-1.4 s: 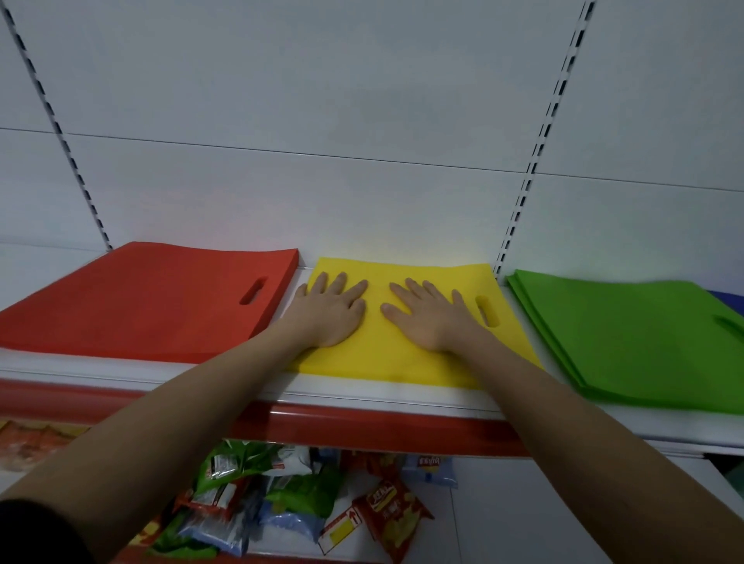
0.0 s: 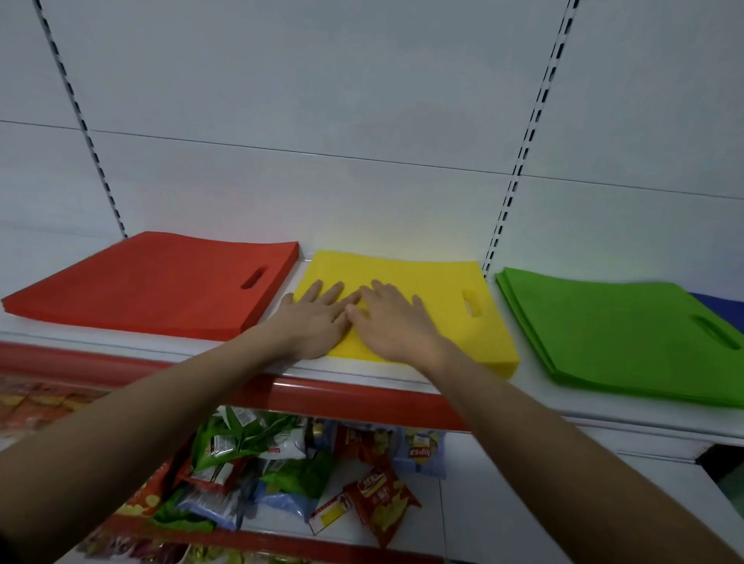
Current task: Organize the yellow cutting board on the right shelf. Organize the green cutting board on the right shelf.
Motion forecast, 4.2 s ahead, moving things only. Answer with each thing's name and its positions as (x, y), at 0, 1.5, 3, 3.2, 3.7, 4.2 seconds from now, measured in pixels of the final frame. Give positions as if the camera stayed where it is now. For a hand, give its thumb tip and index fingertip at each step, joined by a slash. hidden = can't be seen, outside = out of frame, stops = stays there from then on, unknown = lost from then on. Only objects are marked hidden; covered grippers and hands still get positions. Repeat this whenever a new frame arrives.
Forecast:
stack of green flat bags with cut-out handles: (628, 337) (628, 337) (635, 338) (631, 336) (608, 337) (606, 336)
left hand: (351, 312)/(356, 287) (349, 312)/(355, 289) (644, 395)/(641, 360) (635, 392)/(637, 362) (577, 280)/(562, 301) (574, 274)/(524, 289)
right hand: (349, 305)/(361, 284) (426, 335)/(425, 303) (743, 407)/(679, 330) outside/(693, 338) (724, 307)/(698, 312) (735, 306)/(713, 316)

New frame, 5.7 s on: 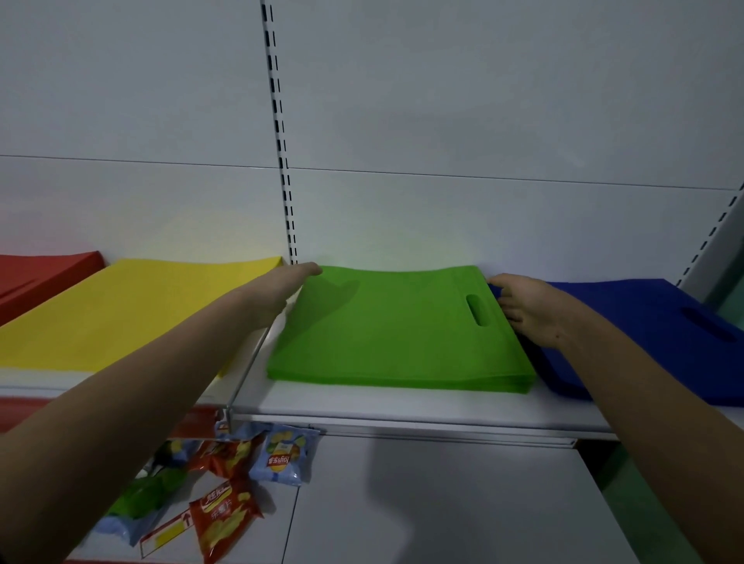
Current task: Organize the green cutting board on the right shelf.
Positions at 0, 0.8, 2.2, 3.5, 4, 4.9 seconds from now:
left hand: (323, 272)/(308, 273) (358, 286)/(353, 269) (364, 292)/(360, 272) (357, 305)/(358, 283) (359, 304)/(359, 281) (359, 328)/(352, 301)
right hand: (482, 281)/(477, 295) (361, 291)/(363, 272) (426, 296)/(429, 274) (382, 304)/(384, 283) (429, 307)/(437, 283) (427, 311)/(436, 287)

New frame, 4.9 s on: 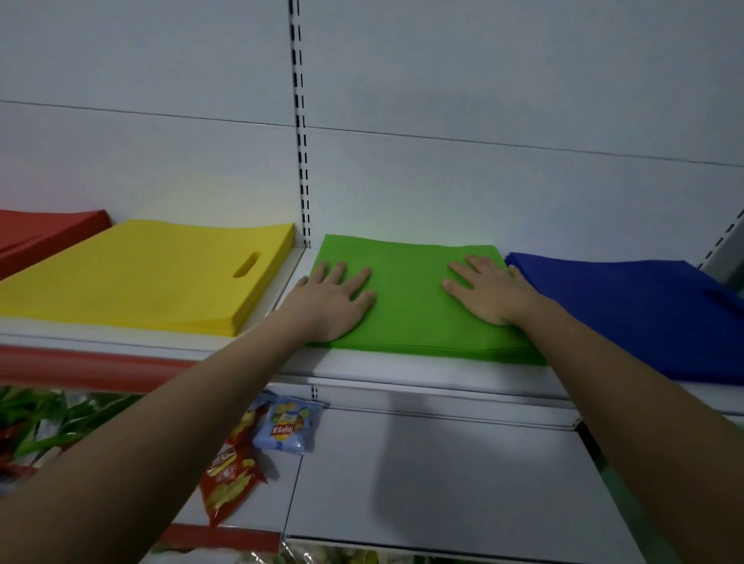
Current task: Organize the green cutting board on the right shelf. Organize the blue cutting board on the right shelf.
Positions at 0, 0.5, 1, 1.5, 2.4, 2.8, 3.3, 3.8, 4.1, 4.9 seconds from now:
stack of blue flat bags with cut-out handles: (637, 314) (637, 314) (637, 314) (637, 314) (637, 314) (669, 319) (676, 320) (692, 322) stops
left hand: (375, 294)/(367, 269) (360, 285)/(359, 261) (360, 285)/(358, 263) (390, 306)/(383, 256) (605, 347)/(591, 317) (651, 374)/(641, 333) (632, 367)/(636, 329) (651, 276)/(595, 268) (601, 272)/(599, 296) (681, 334)/(636, 266)
right hand: (444, 281)/(452, 260) (361, 291)/(370, 274) (438, 305)/(445, 275) (477, 325)/(477, 261) (687, 333)/(705, 334) outside/(732, 332) outside outside outside outside

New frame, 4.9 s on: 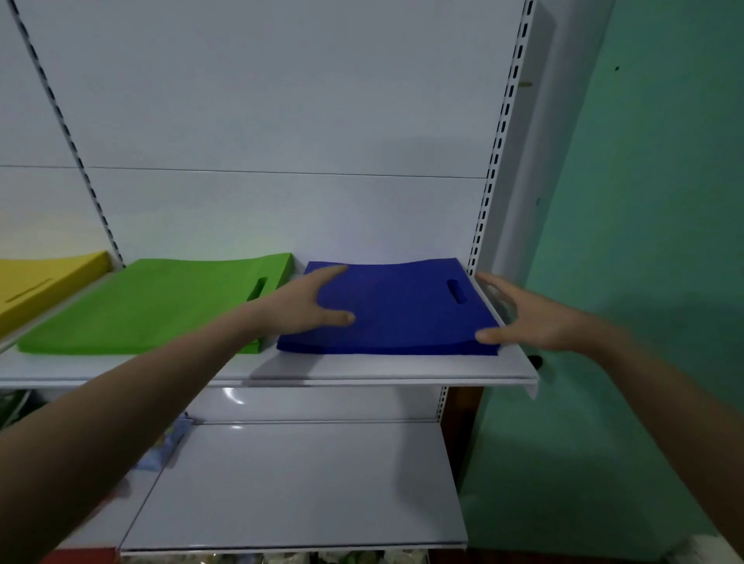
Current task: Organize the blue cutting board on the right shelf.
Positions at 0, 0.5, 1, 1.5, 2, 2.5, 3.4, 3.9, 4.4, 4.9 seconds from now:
left hand: (355, 317)/(346, 266) (373, 348)/(401, 298) (334, 271)/(320, 278) (330, 267)/(320, 274) (350, 279)/(345, 265) (351, 280)/(349, 262) (356, 282)/(351, 265) (357, 291)/(350, 273) (351, 294)/(345, 273) (349, 290)/(348, 272)
right hand: (474, 335)/(469, 275) (490, 347)/(463, 295) (470, 283)/(458, 300) (460, 275)/(453, 289) (363, 278)/(363, 264) (360, 279)/(360, 264) (405, 285)/(416, 267) (405, 285)/(416, 268) (346, 289)/(348, 273) (365, 296)/(370, 278)

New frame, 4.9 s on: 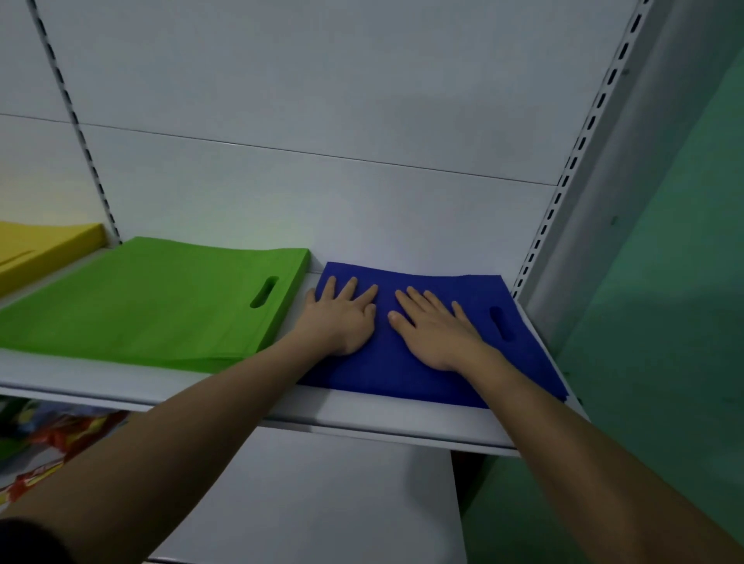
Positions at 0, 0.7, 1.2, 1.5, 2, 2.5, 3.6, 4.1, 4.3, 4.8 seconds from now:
left hand: (373, 302)/(372, 279) (372, 302)/(373, 278) (372, 301)/(373, 279) (371, 302)/(372, 283) (369, 334)/(370, 303) (361, 337)/(366, 303) (359, 331)/(365, 303) (362, 312)/(367, 290) (372, 290)/(377, 280) (348, 380)/(365, 350)
right hand: (392, 313)/(399, 289) (427, 317)/(437, 292) (447, 320)/(459, 294) (447, 320)/(459, 294) (448, 317)/(460, 293) (352, 318)/(361, 292) (496, 355)/(502, 321) (498, 333)/(501, 312) (526, 312)/(514, 293) (541, 407)/(513, 355)

